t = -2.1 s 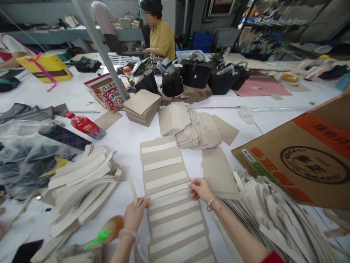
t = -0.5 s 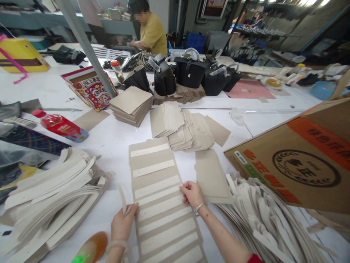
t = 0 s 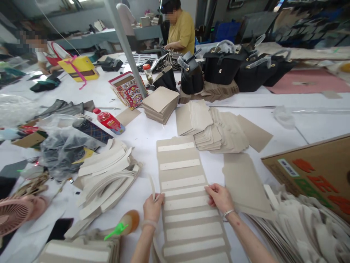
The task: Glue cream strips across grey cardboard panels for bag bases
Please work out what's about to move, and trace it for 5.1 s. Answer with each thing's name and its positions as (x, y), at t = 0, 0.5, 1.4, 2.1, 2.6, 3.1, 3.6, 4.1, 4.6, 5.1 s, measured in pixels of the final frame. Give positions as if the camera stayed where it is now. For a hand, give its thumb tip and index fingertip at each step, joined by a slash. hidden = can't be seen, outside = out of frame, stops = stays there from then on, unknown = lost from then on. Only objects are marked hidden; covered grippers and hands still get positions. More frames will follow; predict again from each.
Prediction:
narrow cream strip: hidden hidden (181, 213) (193, 219) (181, 205) (181, 173) stops
small bunch of cream strips: (154, 196) (155, 195) (163, 211) (161, 208) (150, 195) (151, 183) (152, 174) stops
left hand: (164, 194)/(163, 201) (164, 194)/(161, 199) (180, 219)/(177, 226) (172, 209)/(175, 213) (164, 198)/(164, 206) unknown
right hand: (206, 187)/(209, 192) (206, 186)/(211, 190) (189, 201)/(191, 209) (193, 202)/(188, 206) (200, 211)/(201, 215) (201, 169)/(203, 173) stops

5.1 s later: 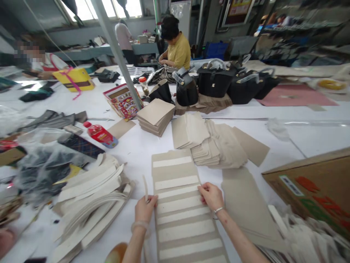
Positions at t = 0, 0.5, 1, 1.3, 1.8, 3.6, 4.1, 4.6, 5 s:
narrow cream strip: hidden hidden hidden hidden hidden (174, 238) (176, 183) (175, 174) (174, 172)
small bunch of cream strips: (147, 197) (146, 196) (147, 197) (146, 197) (154, 213) hidden (143, 182) (147, 173) (147, 173)
left hand: (156, 196)/(155, 203) (155, 196)/(155, 202) (155, 197)/(154, 203) (154, 198)/(151, 202) (149, 201)/(161, 195) unknown
right hand: (199, 186)/(200, 191) (198, 186)/(200, 191) (199, 186)/(201, 188) (200, 185)/(201, 184) (163, 221)/(162, 213) (182, 246)/(181, 240) (196, 178)/(199, 181) (193, 170)/(196, 173) (194, 169)/(195, 172)

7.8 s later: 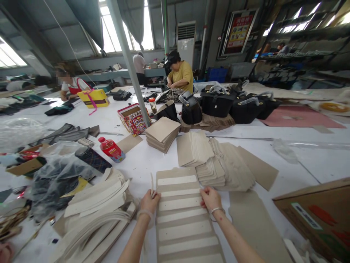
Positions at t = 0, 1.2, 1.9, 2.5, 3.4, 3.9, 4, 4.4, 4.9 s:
narrow cream strip: (180, 192) (177, 193) (178, 193) (172, 184) stops
narrow cream strip: hidden hidden hidden hidden hidden (177, 208) (178, 215) (174, 216) (185, 168)
small bunch of cream strips: (153, 191) (155, 191) (153, 191) (172, 200) (149, 205) (166, 208) (167, 210) (155, 205) (145, 175)
left hand: (158, 194)/(156, 197) (158, 194)/(157, 199) (158, 195)/(157, 197) (178, 204)/(178, 204) (160, 203)/(158, 215) (176, 211)/(182, 211) (176, 212)/(182, 213) (168, 207)/(165, 216) (155, 173)/(154, 178)
right hand: (200, 190)/(201, 194) (196, 190)/(197, 190) (197, 191)/(197, 192) (175, 194)/(174, 194) (197, 190)/(197, 185) (175, 212)/(171, 209) (179, 209)/(175, 212) (178, 217)/(180, 224) (188, 173)/(191, 176)

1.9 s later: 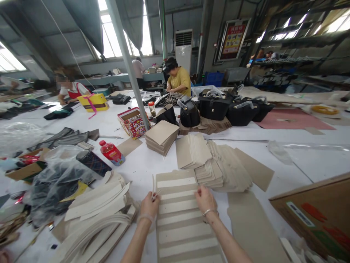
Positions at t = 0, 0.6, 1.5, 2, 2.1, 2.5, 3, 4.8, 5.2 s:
narrow cream strip: (178, 194) (171, 185) stops
narrow cream strip: hidden hidden hidden (177, 208) (179, 215) (174, 215) (184, 169) (172, 184) (171, 177)
small bunch of cream strips: (154, 193) (172, 200) (150, 206) (166, 208) (168, 210) (156, 205) (146, 178) (147, 186) (146, 178)
left hand: (158, 197)/(158, 199) (178, 204)/(178, 205) (161, 204)/(159, 216) (177, 210)/(182, 211) (176, 212)/(182, 213) (168, 207)/(166, 216) (155, 175)/(155, 180) (157, 187)/(152, 195) (153, 179)/(153, 185)
right hand: (196, 192)/(196, 194) (175, 195)/(174, 195) (196, 191)/(196, 187) (176, 211)/(172, 209) (179, 208)/(175, 212) (178, 216)/(181, 224) (187, 175)/(190, 177) (186, 181)/(188, 183) (188, 172)/(188, 175)

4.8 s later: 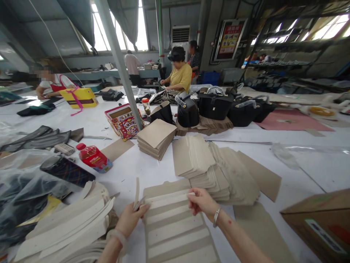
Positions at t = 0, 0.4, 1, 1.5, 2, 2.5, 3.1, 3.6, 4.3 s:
narrow cream strip: (168, 199) (167, 187) (168, 187) (167, 188) (165, 188) (167, 188) (166, 188) (165, 187) (168, 187)
small bunch of cream strips: (137, 202) (136, 190) (138, 192) (137, 193) (136, 192) (137, 193) (137, 193) (137, 192) (148, 195)
left hand: (149, 204)/(143, 214) (146, 192)/(145, 199) (145, 193)/(145, 199) (145, 192)/(144, 197) (145, 192)/(144, 197) (145, 193)/(145, 197) (146, 192)/(144, 196) (146, 192)/(145, 197) (149, 195)/(150, 194)
right hand: (187, 195)/(189, 198) (187, 181)/(188, 185) (187, 182)/(187, 188) (187, 182)/(187, 188) (187, 182)/(187, 187) stops

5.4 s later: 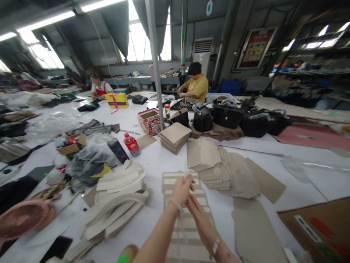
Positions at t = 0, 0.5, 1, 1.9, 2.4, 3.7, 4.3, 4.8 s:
small bunch of cream strips: (181, 216) (161, 232) outside outside stops
left hand: (189, 174)/(192, 183) (154, 257)/(170, 257) outside outside outside outside outside outside

